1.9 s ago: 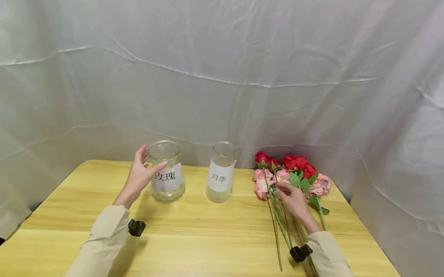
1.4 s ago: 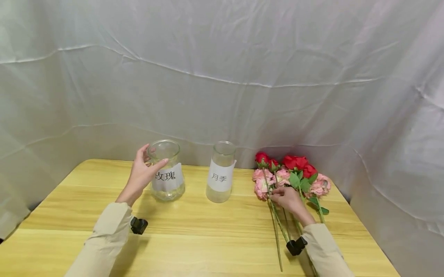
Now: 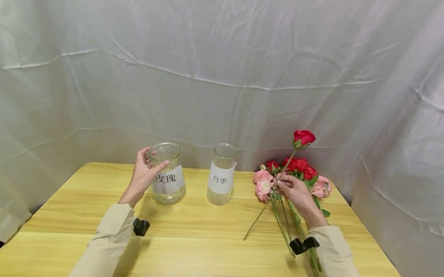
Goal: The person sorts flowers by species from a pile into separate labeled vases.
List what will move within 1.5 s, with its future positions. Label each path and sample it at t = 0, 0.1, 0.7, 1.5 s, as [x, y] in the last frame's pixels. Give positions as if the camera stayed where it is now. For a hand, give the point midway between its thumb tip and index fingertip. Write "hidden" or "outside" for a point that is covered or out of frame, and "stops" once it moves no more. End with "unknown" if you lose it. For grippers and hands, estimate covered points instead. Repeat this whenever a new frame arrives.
small red rose: [277, 182] [279, 180] [284, 171] [284, 149]
right hand: [279, 181] [280, 180] [284, 171] [281, 151]

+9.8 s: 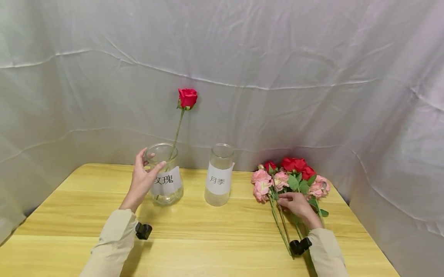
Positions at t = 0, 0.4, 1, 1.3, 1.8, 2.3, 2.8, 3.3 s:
small red rose: [280, 207] [281, 206] [282, 201] [283, 190] [289, 176] [288, 166] [273, 142] [265, 132]
right hand: [280, 199] [282, 198] [281, 192] [282, 187] [285, 179] [285, 169] [272, 144] [261, 135]

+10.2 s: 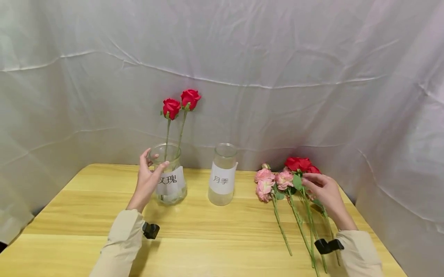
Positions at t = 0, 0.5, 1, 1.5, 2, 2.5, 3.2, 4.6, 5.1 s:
large red rose with leaves: [309, 212] [309, 212] [309, 212] [309, 212] [308, 211] [310, 205] [306, 195] [297, 154] [284, 136]
right hand: [303, 177] [313, 195] [310, 203] [308, 204] [308, 205] [307, 198] [311, 183] [292, 156] [278, 139]

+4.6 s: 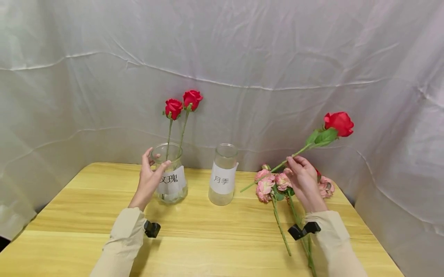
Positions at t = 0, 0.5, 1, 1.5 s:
large red rose with leaves: [297, 154] [284, 136] [260, 124] [241, 124]
right hand: [291, 157] [278, 140] [254, 127] [239, 125]

